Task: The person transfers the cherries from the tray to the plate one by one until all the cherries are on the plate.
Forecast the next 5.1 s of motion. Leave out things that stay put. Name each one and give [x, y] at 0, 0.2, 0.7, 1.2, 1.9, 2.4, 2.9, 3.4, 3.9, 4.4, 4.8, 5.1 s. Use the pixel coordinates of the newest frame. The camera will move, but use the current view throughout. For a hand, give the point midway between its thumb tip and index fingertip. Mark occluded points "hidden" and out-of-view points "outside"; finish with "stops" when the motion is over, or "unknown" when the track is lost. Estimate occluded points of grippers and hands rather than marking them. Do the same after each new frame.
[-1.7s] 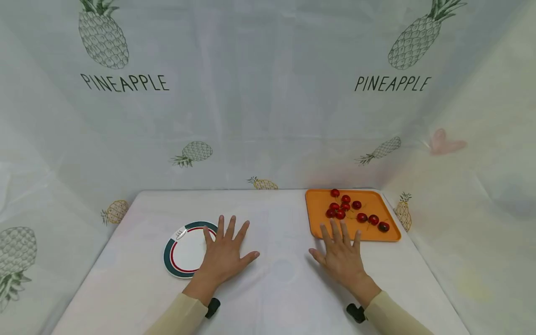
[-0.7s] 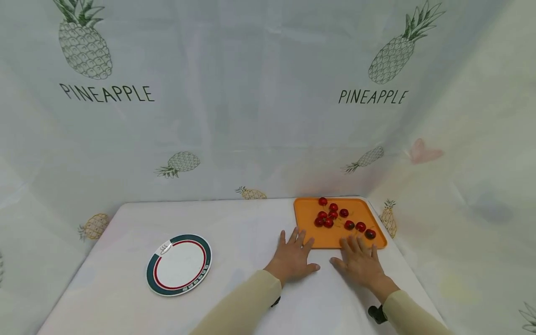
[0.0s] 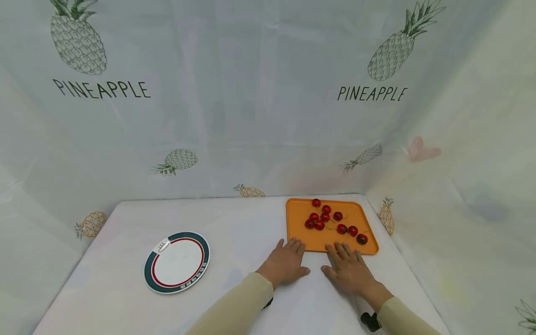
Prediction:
orange rectangular tray: [330, 225] [322, 229] [303, 235] [288, 241] [269, 248] stops
left hand: [309, 262] [298, 265] [278, 275] [262, 288] [240, 299] [237, 301] [237, 301] [173, 250] [141, 249] [150, 255] [154, 257] [155, 260]
right hand: [328, 261] [319, 264] [302, 275] [291, 285] [270, 294] stops

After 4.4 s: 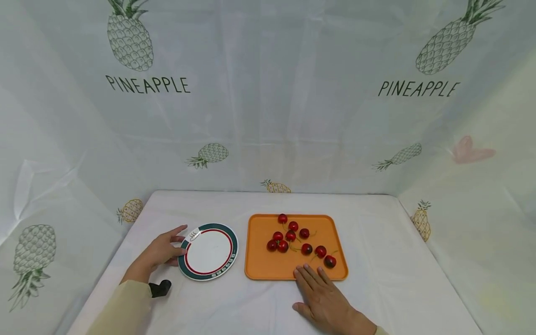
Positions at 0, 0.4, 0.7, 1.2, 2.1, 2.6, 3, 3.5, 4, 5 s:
red cherry with stem: [330, 262] [330, 262] [330, 262] [330, 262] [330, 262] [330, 261] [328, 259] [331, 242] [310, 235] [229, 240]
right hand: [296, 294] [296, 293] [296, 294] [305, 284] [340, 254] [339, 257] [341, 256] [347, 242] [327, 239] [247, 239]

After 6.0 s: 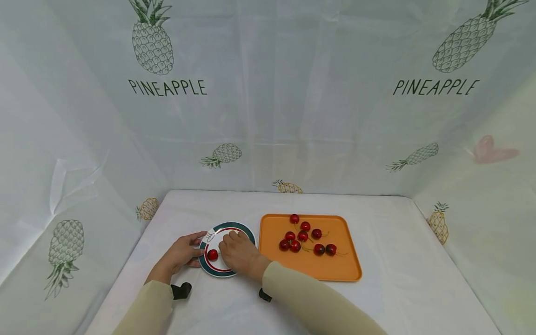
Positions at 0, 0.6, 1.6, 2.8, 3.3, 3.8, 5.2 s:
red cherry with stem: [331, 249] [331, 249] [331, 249] [331, 249] [331, 249] [332, 249] [280, 231]
right hand: [224, 253] [230, 251] [285, 244] [349, 254] [351, 257] [354, 258] [298, 238]

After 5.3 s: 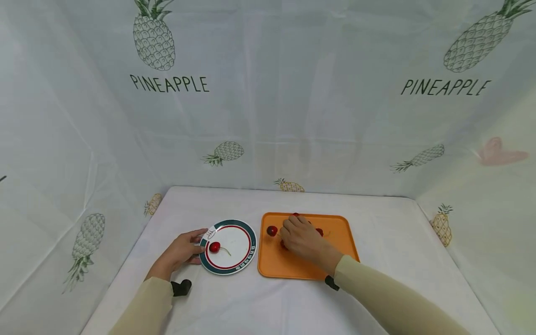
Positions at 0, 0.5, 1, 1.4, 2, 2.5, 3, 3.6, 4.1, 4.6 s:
red cherry with stem: [271, 231] [234, 231] [218, 236] [217, 238] stops
right hand: [290, 239] [248, 237] [230, 242] [228, 243] [227, 245] [226, 242] [246, 246] [292, 243] [333, 235] [337, 237]

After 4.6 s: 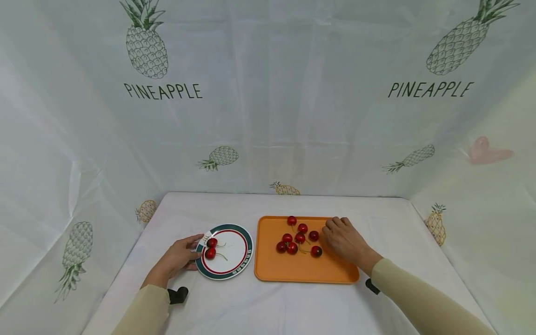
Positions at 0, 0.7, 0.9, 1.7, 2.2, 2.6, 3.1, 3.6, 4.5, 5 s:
red cherry with stem: [314, 235] [314, 235] [314, 236] [310, 230] [291, 225] [265, 226] [234, 229] [220, 232] stops
right hand: [332, 238] [332, 238] [332, 239] [328, 235] [307, 232] [280, 231] [247, 234] [231, 234] [229, 239] [234, 238]

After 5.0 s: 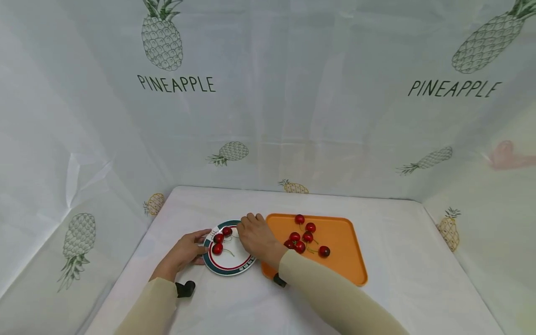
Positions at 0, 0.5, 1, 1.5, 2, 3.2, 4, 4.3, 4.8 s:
red cherry with stem: [307, 237] [307, 237] [307, 237] [307, 237] [307, 237] [308, 238] [299, 229] [288, 230] [256, 243]
right hand: [242, 235] [282, 237] [319, 250] [316, 254] [315, 251] [322, 250] [314, 238] [304, 237] [271, 249]

